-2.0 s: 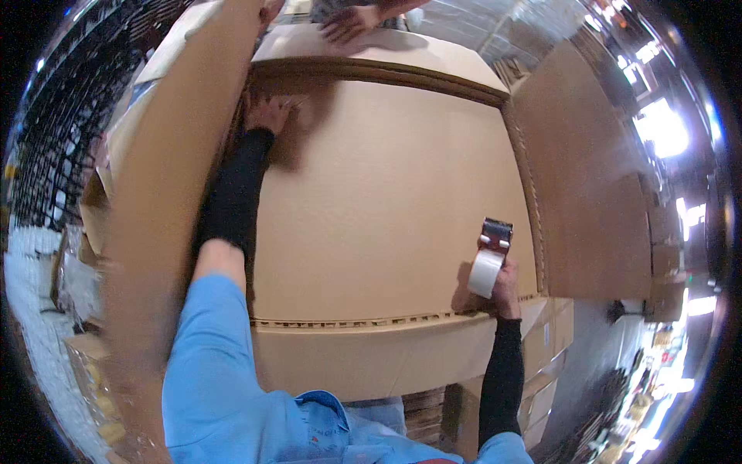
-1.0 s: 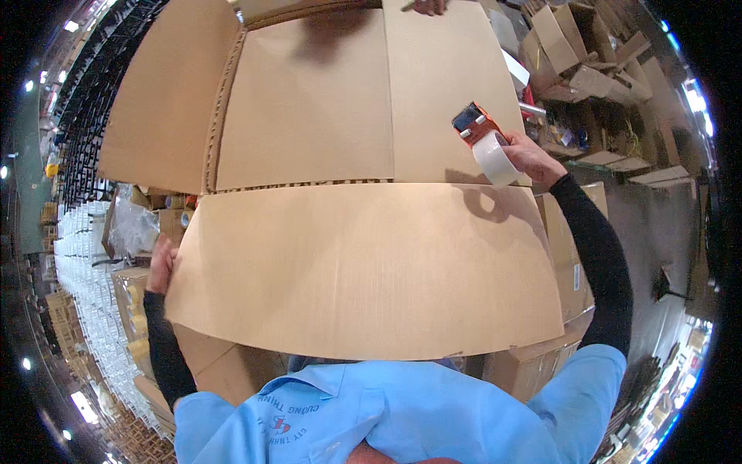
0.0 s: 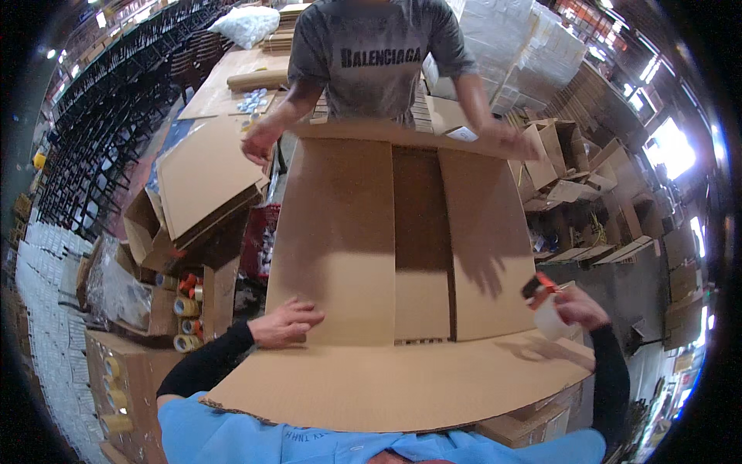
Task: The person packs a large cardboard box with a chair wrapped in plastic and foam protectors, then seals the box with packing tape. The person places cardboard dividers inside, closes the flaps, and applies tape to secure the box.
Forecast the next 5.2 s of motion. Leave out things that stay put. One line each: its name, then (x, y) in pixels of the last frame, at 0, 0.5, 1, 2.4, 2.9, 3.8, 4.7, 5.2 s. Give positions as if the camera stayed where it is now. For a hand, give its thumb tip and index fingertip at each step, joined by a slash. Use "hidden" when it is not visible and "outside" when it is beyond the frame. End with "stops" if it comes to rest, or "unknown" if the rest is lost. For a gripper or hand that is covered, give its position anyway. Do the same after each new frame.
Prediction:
large cardboard chair box: (400, 255) (408, 242) (380, 278) (392, 300) (386, 294) (408, 291) (400, 316) (400, 316)
orange packing tape dispenser: (547, 306) (577, 288) (444, 227) (540, 260) (532, 253) (469, 203) (502, 315) (490, 312)
left hand: (307, 332)/(320, 318) (205, 306)/(195, 242) (278, 241)/(254, 231) (248, 267)/(235, 254) (307, 261)/(297, 247) (385, 168)/(381, 168) (442, 230)/(454, 229) (474, 301)/(474, 278)
right hand: (553, 310)/(552, 314) (566, 263)/(549, 259) (449, 230)/(443, 223) (539, 264)/(534, 260) (532, 260)/(535, 253) (478, 211)/(477, 184) (516, 332)/(516, 298) (509, 328)/(505, 294)

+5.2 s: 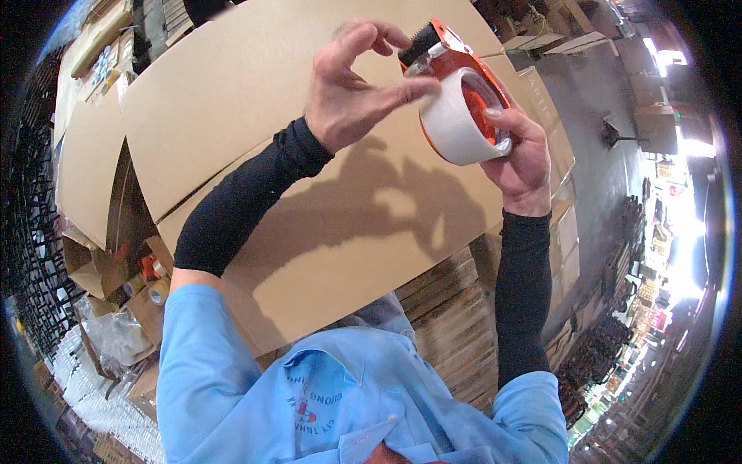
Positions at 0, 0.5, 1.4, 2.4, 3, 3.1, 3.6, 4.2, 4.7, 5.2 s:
orange packing tape dispenser: (457, 96) (444, 126) (381, 123) hidden (440, 105) (243, 171) (199, 251) (203, 232) (536, 92) (538, 105)
left hand: (424, 85)/(408, 50) (198, 24)/(200, 22) (325, 48)/(309, 26) (436, 295)/(446, 275) (294, 173)/(263, 160) (295, 172)/(260, 156) (318, 150)/(279, 132) (333, 227)/(321, 229) (434, 189)/(376, 167) (478, 171)/(443, 164)
right hand: (499, 113)/(469, 66) (494, 116)/(449, 87) (396, 142)/(379, 120) (478, 341)/(481, 335) (489, 122)/(427, 66) (279, 155)/(203, 148) (193, 261)/(189, 252) (210, 222)/(193, 230) (557, 95)/(549, 98) (557, 108)/(550, 108)

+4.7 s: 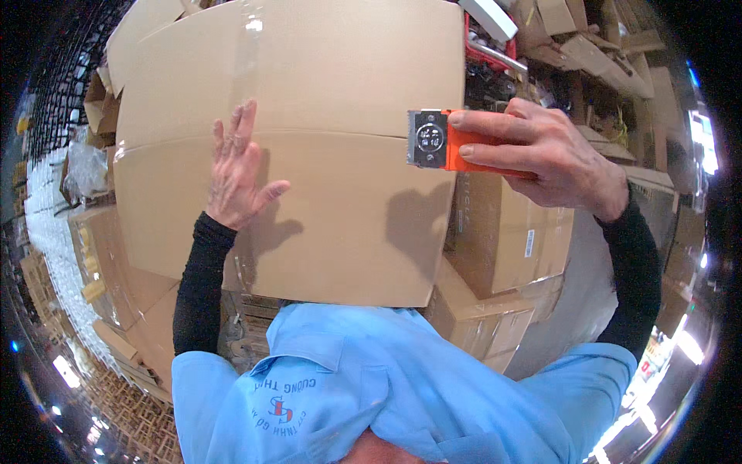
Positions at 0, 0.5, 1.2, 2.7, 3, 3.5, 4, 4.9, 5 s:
orange packing tape dispenser: (461, 142) (508, 179) (497, 175) (475, 108) (493, 205) (473, 265) (487, 261) (539, 211) (540, 155)
left hand: (289, 184)/(261, 139) (382, 203)/(352, 175) (459, 231)/(452, 201) (469, 181)/(446, 148) (348, 116)/(335, 87) (434, 294)/(423, 269) (405, 260)/(398, 227) (230, 46)/(227, 31) (335, 31)/(329, 16)
right hand: (504, 165)/(469, 154) (534, 198)/(518, 189) (522, 190)/(505, 182) (479, 123)/(480, 124) (512, 223)/(497, 204) (483, 282)/(475, 275) (482, 255)/(487, 250) (550, 219)/(570, 198) (553, 152)/(574, 133)

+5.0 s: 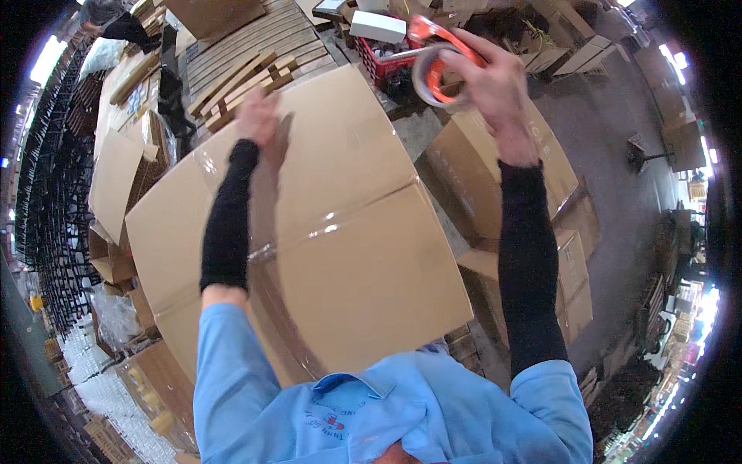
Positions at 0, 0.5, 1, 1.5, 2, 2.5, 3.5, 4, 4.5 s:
orange packing tape dispenser: (444, 65) (377, 76) (397, 116) (463, 279) (478, 358) (480, 358) (481, 369) (535, 321) (169, 371)
left hand: (270, 97)/(260, 89) (312, 61)/(313, 72) (373, 68)/(361, 76) (328, 60)/(328, 63) (318, 50)/(304, 49) (440, 351)/(446, 345) (362, 74)/(340, 80) (210, 292)/(192, 293) (219, 376)/(221, 377)
right hand: (445, 53)/(454, 33) (366, 72)/(363, 61) (398, 108)/(389, 97) (467, 295)/(465, 271) (480, 377)/(482, 360) (486, 373)/(479, 359) (484, 368)/(486, 354) (538, 332)/(547, 306) (166, 377)/(154, 363)

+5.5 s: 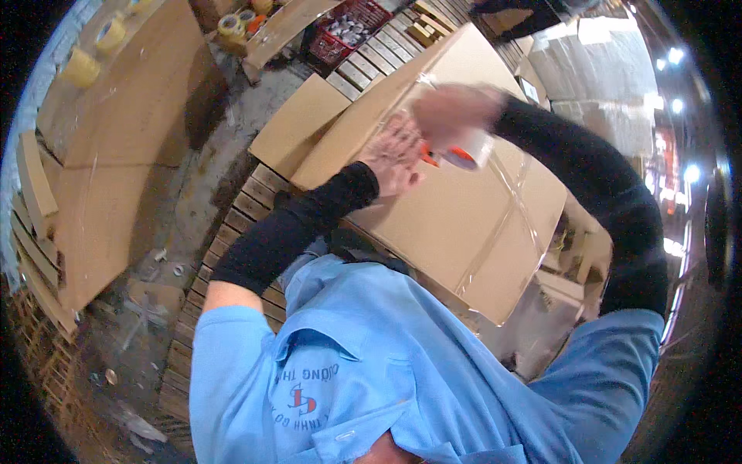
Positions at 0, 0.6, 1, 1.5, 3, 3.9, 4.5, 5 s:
orange packing tape dispenser: (458, 148) (477, 26) (418, 56) (491, 74) (453, 85) (437, 56) (321, 188) (257, 272)
left hand: (414, 177)/(417, 142) (486, 141)/(479, 109) (477, 144)/(466, 114) (474, 109)/(468, 80) (463, 34)/(462, 29) (468, 67)/(459, 60) (480, 35)/(474, 26) (470, 42)/(473, 30)
right hand: (440, 142)/(437, 132) (476, 21)/(461, 15) (411, 56)/(410, 51) (492, 71)/(489, 66) (427, 107)/(458, 85) (420, 59)/(438, 56) (287, 219)/(315, 190) (227, 294)/(249, 276)

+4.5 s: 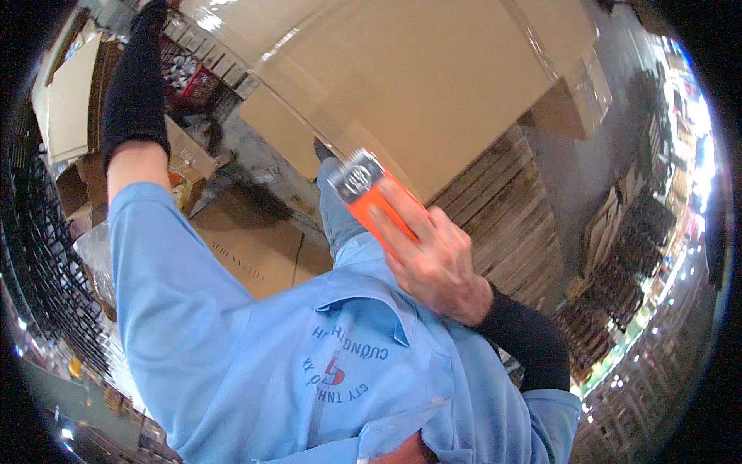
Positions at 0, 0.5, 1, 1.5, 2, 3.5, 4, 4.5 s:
large cardboard chair box: (388, 64) (388, 64) (388, 64) (388, 64) (415, 14) outside outside outside
orange packing tape dispenser: (376, 200) (430, 259) (458, 243) (575, 155) (549, 101) (440, 14) (497, 216) (506, 131)
left hand: outside outside (397, 150)/(345, 133) (431, 208)/(364, 177) outside unknown
right hand: (397, 244)/(378, 213) (436, 291)/(431, 272) (411, 263)/(413, 260) (577, 164)/(573, 145) (544, 106)/(554, 97) (450, 22)/outside (492, 214)/(498, 208) (505, 128)/(500, 124)

